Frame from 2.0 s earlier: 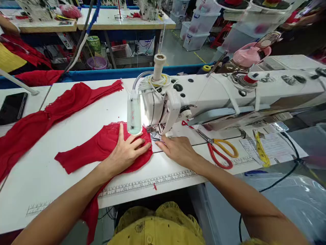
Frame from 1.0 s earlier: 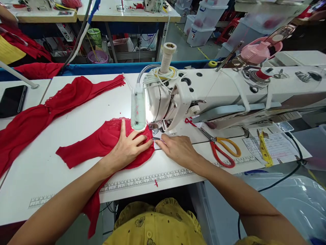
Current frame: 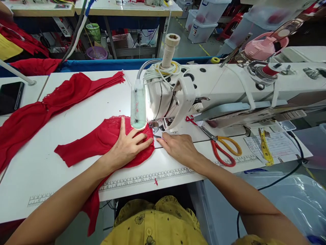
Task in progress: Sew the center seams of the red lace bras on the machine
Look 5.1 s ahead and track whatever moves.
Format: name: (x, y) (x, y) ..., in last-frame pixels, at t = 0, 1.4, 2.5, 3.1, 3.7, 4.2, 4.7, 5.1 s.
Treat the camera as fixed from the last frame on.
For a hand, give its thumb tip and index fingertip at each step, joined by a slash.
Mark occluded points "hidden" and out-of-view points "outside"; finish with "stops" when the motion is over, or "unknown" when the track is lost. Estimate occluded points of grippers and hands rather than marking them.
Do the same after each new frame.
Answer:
small pink thread snips: (158, 137) (154, 133) (153, 141) (158, 147) (158, 148) (157, 145) stops
left hand: (142, 142)/(152, 139) (141, 142)/(151, 140) (141, 142)/(146, 144) (140, 140)/(150, 134) (140, 141)/(152, 133) (141, 139)/(151, 131) stops
right hand: (159, 139)/(166, 141) (155, 135)/(155, 136) (158, 137)/(152, 134) (163, 144)/(152, 135) (161, 144)/(153, 135) (160, 142)/(152, 133) (161, 141)/(156, 139) (161, 142)/(161, 144)

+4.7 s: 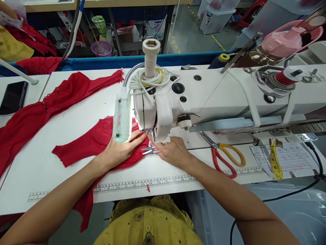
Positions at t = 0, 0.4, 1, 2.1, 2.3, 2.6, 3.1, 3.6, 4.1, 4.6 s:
red lace bra: (102, 144) (102, 143) (102, 143) (100, 138) (100, 137) (93, 144) (87, 151) (110, 228) (118, 189) (136, 158)
small pink thread snips: (151, 150) (150, 150) (151, 151) (149, 150) (152, 148) (154, 149) (169, 135) (185, 135) stops
left hand: (134, 140)/(146, 134) (135, 140)/(146, 134) (134, 138)/(146, 135) (134, 134)/(140, 134) (134, 134)/(142, 132) (126, 147)/(135, 144) (125, 161)/(130, 156) outside (73, 199)/(63, 206) (130, 178)/(136, 170)
right hand: (156, 146)/(152, 143) (157, 146)/(157, 148) (156, 145)/(155, 142) (159, 144)/(154, 141) (159, 144)/(154, 142) (160, 145)/(154, 142) (168, 141)/(175, 132) outside (208, 191)/(198, 176) (151, 174)/(142, 166)

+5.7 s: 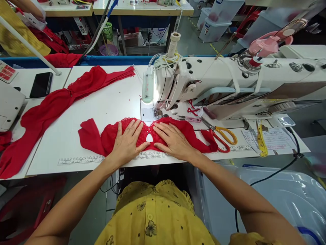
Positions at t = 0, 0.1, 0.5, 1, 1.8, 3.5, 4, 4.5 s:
left hand: (149, 142)/(143, 123) (148, 140)/(144, 122) (147, 141)/(150, 132) stops

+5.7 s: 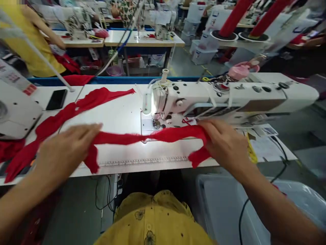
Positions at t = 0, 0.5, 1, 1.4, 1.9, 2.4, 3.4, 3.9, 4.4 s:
red lace bra: (145, 137) (152, 139) stops
left hand: (84, 140)/(103, 122) (128, 157)/(139, 148) (147, 143)/(152, 136) (148, 141)/(151, 134) (149, 134)/(150, 134) (150, 139)/(149, 132) (151, 141)/(150, 130) stops
right hand: (213, 131)/(199, 121) (175, 150)/(166, 145) (157, 142)/(153, 137) (155, 140)/(153, 134) (154, 137)/(153, 134) (153, 143)/(155, 132) (153, 144)/(155, 130) stops

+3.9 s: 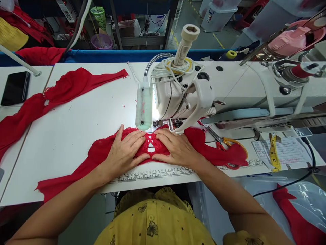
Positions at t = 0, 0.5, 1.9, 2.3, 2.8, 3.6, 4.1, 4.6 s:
red lace bra: (151, 144) (151, 144) (153, 153) (153, 154) (151, 163) (136, 160) (117, 183) (119, 183)
left hand: (149, 154)/(146, 138) (149, 155)/(147, 138) (156, 153)/(149, 150) (154, 152)/(148, 151) (141, 148)/(148, 153) (112, 136)/(118, 137) (121, 152)/(121, 143) (126, 162)/(133, 161)
right hand: (153, 157)/(155, 137) (153, 158)/(156, 138) (172, 136)/(170, 136) (177, 142)/(175, 141) (166, 178)/(160, 176) (151, 213)/(148, 194) (136, 164)/(135, 159) (143, 161)/(141, 160)

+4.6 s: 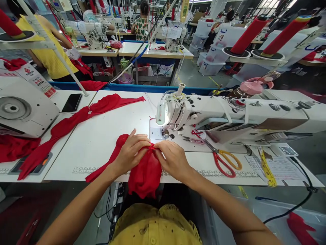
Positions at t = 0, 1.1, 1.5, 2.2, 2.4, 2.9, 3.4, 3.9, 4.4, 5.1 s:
red lace bra: (141, 162) (137, 152) (143, 154) (142, 150) (142, 149) (139, 145) (139, 142) (141, 143) stops
left hand: (146, 148)/(151, 147) (156, 134)/(153, 134) (162, 139)/(157, 138) (160, 148)/(164, 143) (160, 146)/(163, 142) (158, 141)/(163, 137) (158, 141)/(163, 137) (158, 141)/(164, 136) (159, 141)/(165, 137) (158, 140)/(163, 139)
right hand: (157, 149)/(156, 150) (154, 141)/(160, 148) (165, 145)/(166, 143) (165, 145)/(165, 138) (165, 144)/(165, 137) (166, 144)/(163, 138) (166, 143)/(165, 138) (181, 133)/(176, 132) (171, 142)/(169, 144) (171, 144)/(165, 142)

